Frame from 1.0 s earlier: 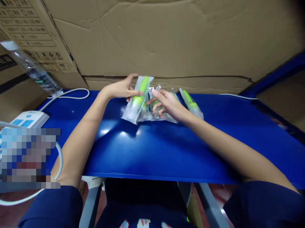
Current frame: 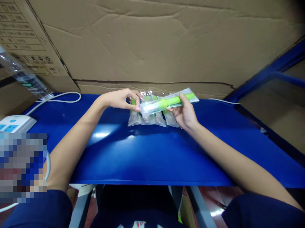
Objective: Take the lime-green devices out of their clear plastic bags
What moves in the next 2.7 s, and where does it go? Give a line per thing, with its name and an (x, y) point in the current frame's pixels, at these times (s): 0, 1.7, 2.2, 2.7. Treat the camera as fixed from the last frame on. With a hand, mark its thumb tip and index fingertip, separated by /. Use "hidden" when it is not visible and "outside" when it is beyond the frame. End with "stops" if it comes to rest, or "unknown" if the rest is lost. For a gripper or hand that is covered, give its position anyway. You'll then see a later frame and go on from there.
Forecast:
lime-green device with clear cap: (168, 103) (114, 105) (111, 112) (111, 112)
clear plastic bag: (168, 103) (202, 113) stops
left hand: (141, 112)/(137, 110) (122, 96)/(121, 95) (139, 116)/(138, 114) (140, 131)/(139, 129)
right hand: (178, 90)/(175, 96) (201, 107)/(205, 103) (143, 96)/(144, 97) (125, 95)/(132, 89)

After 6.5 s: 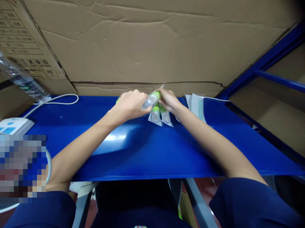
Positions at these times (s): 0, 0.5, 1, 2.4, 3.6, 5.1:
lime-green device with clear cap: (153, 99) (140, 94) (132, 110) hidden hidden (127, 106)
lime-green device with clear cap: (155, 112) (155, 112) (155, 112) (160, 104) (138, 110) (139, 113)
lime-green device with clear cap: (164, 112) (164, 112) (164, 112) (164, 112) (164, 112) (158, 111)
clear plastic bag: (153, 99) (199, 91) (197, 110) (197, 107) hidden hidden
clear plastic bag: (155, 114) (155, 114) (155, 114) (161, 105) (204, 106) (199, 111)
clear plastic bag: (165, 114) (165, 114) (165, 114) (165, 114) (165, 114) (159, 115)
left hand: (149, 107)/(144, 106) (126, 58)/(136, 71) (140, 103)/(136, 94) (164, 107)/(162, 114) (136, 80)/(140, 88) (158, 120)/(154, 118)

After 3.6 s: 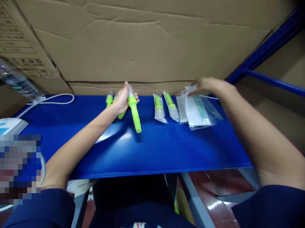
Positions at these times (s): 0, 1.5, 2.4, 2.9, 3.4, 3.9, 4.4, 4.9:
lime-green device with clear cap: (134, 109) (135, 111) (135, 111) (135, 111) (135, 111) (135, 111) (135, 111) (130, 115)
lime-green device with clear cap: (159, 107) (153, 109) (163, 104) (163, 98) (161, 97) (165, 93) (153, 114) (153, 120)
clear plastic bag: (196, 104) (191, 109) hidden hidden hidden hidden hidden hidden
clear plastic bag: (159, 108) (153, 112) (163, 105) (162, 99) (160, 98) (165, 92) (190, 104) (185, 110)
left hand: (131, 79)/(135, 87) (154, 118)/(150, 116) (160, 117)/(153, 117) (156, 103)/(153, 107) (155, 104)/(151, 105) (159, 100)/(156, 97) (142, 89)/(144, 87) (150, 106)/(147, 98)
right hand: (188, 95)/(192, 85) (144, 106)/(153, 97) (159, 97)/(160, 98) (162, 91)/(162, 92) (162, 90)/(163, 90) (168, 85)/(166, 88) (185, 98)/(196, 86) (160, 105)/(164, 105)

